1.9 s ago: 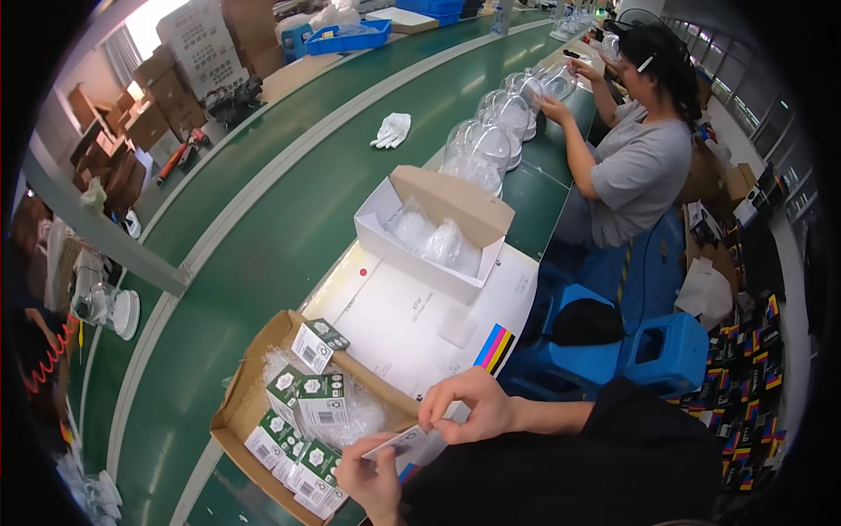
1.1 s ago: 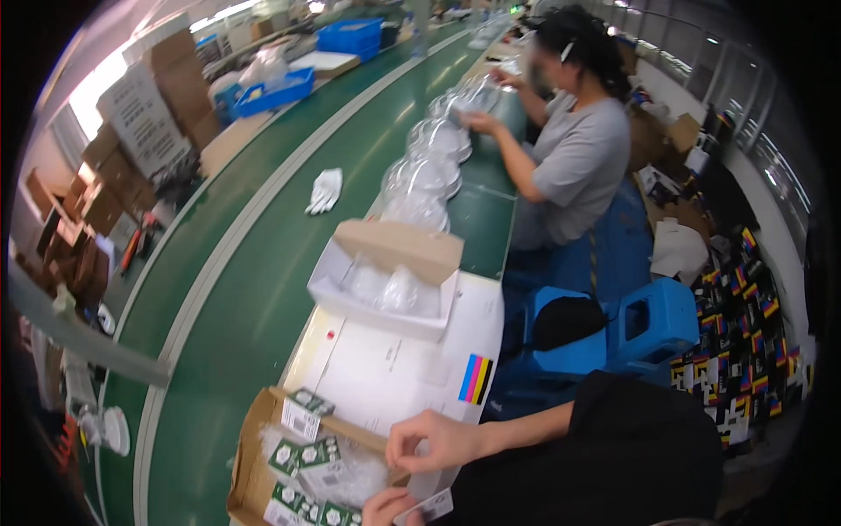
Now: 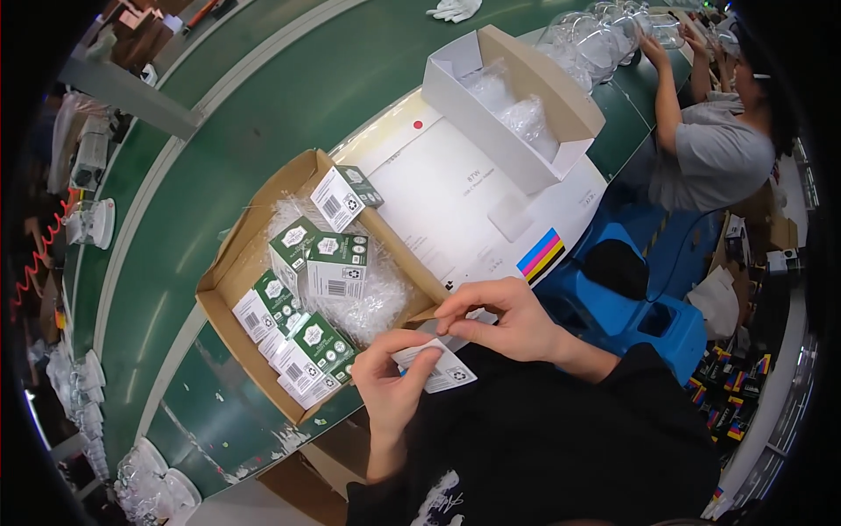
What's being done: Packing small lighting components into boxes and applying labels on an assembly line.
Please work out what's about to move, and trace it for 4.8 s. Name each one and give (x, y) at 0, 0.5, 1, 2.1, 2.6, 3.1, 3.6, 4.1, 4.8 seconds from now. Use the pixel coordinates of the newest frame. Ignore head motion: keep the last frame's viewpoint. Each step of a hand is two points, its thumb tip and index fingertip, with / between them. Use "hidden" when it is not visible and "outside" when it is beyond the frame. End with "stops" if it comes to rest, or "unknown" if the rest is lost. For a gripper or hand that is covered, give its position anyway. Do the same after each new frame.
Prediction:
green and white folded hang tag: (440, 364) (432, 369) (436, 357) (452, 344) (448, 350) (451, 327) (452, 311) (441, 331) (453, 327)
left hand: (434, 349)/(420, 335) (429, 346)/(425, 334) (434, 335)/(435, 324) (460, 329)/(443, 324) (448, 326)/(436, 327) (433, 327)/(426, 329) (424, 329)/(418, 332) (417, 331)/(420, 333) (438, 332)/(441, 319)
right hand: (455, 331)/(441, 319) (451, 337)/(442, 329) (459, 326)/(455, 318) (470, 313)/(465, 302) (458, 317)/(454, 308) (466, 321)/(463, 318) (464, 330)/(461, 330) (450, 319)/(450, 321) (455, 310)/(452, 312)

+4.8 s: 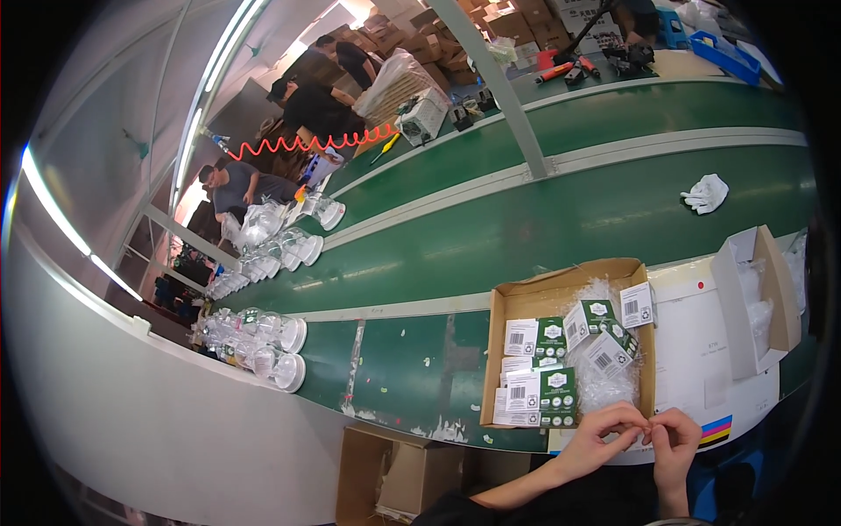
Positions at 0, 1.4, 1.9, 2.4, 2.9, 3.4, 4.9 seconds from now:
green and white folded hang tag: (644, 435) (632, 437) (625, 449) (617, 456) (624, 421) (614, 356) (614, 356)
left hand: (635, 432)/(644, 424) (629, 433)/(638, 411) (624, 443)/(640, 417) (616, 447)/(630, 424) (537, 404)/(533, 376) (529, 412)/(536, 384) (531, 399)/(540, 388)
right hand: (655, 424)/(652, 424) (643, 428)/(644, 425) (635, 443)/(640, 435) (630, 450)/(632, 443) (651, 408)/(651, 405) (650, 379)/(647, 364) (628, 368)/(632, 369)

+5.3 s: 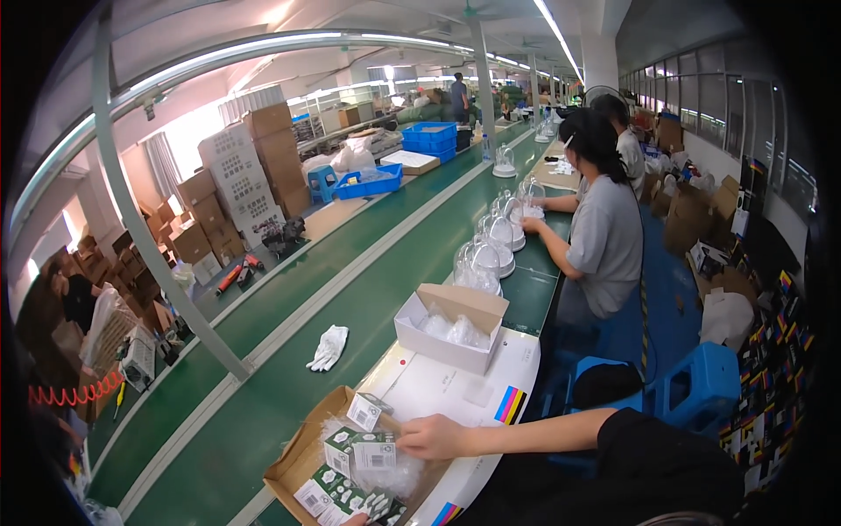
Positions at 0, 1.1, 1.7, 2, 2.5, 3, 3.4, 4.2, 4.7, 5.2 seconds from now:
green and white folded hang tag: hidden (260, 487) (257, 487) (237, 440) (280, 393) (268, 400) (268, 395) (274, 395) stops
thin clear plastic tag fastener: hidden hidden (341, 359) (310, 362) (268, 365) (270, 387) (270, 386) (270, 386) (278, 390) (279, 391)
left hand: outside/(368, 518) (273, 494)/(260, 482) (267, 498)/(270, 490) (238, 448)/(239, 441) (272, 397)/(270, 390) (267, 404)/(262, 405) (265, 401)/(264, 393) (273, 404)/(266, 392) unknown
right hand: (408, 449)/(405, 445) (420, 406)/(418, 421) (356, 358)/(353, 364) (329, 351)/(329, 360) (278, 366)/(280, 373) (281, 390)/(281, 390) (280, 389)/(277, 386) (280, 390)/(279, 388) (288, 393)/(291, 390) (289, 393)/(292, 390)

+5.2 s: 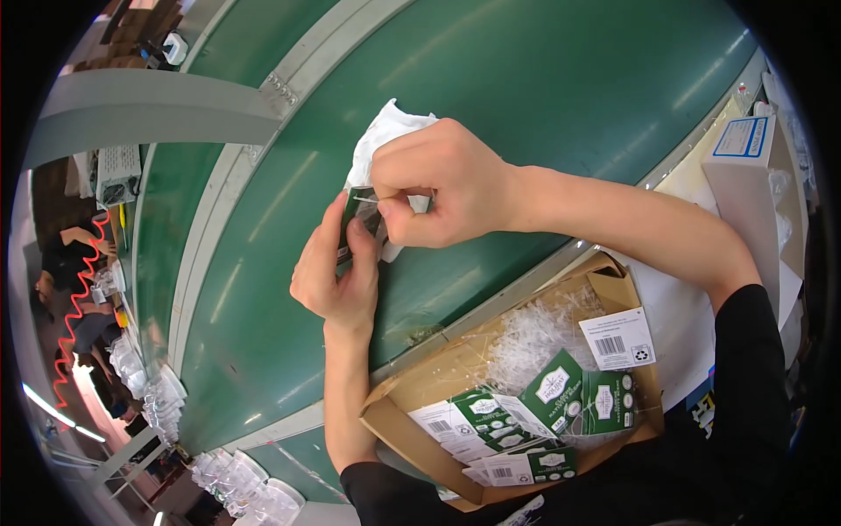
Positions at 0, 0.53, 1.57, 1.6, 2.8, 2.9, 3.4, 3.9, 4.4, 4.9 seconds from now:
green and white folded hang tag: (363, 224) (362, 231) (362, 226) (361, 226) (373, 273) (367, 271) (372, 215) (367, 242) (362, 271) (412, 237)
thin clear plastic tag fastener: (369, 200) (365, 200) (357, 199) (356, 198) hidden hidden hidden hidden hidden (362, 221)
left hand: (353, 218)/(340, 195) (351, 219)/(340, 196) (347, 223)/(343, 200) (347, 223)/(342, 199) (329, 251)/(328, 251) (321, 251)/(322, 255) (319, 231)/(317, 224) (330, 225)/(315, 217) (288, 231)/(289, 223) (340, 227)/(345, 218)
right hand: (400, 201)/(413, 199) (400, 203)/(415, 201) (375, 213)/(395, 207) (372, 212)/(393, 207) (358, 246)/(378, 241) (354, 230)/(368, 232) (347, 176)/(345, 188) (363, 236)/(348, 238) (356, 261)/(346, 253) (406, 216)/(391, 217)

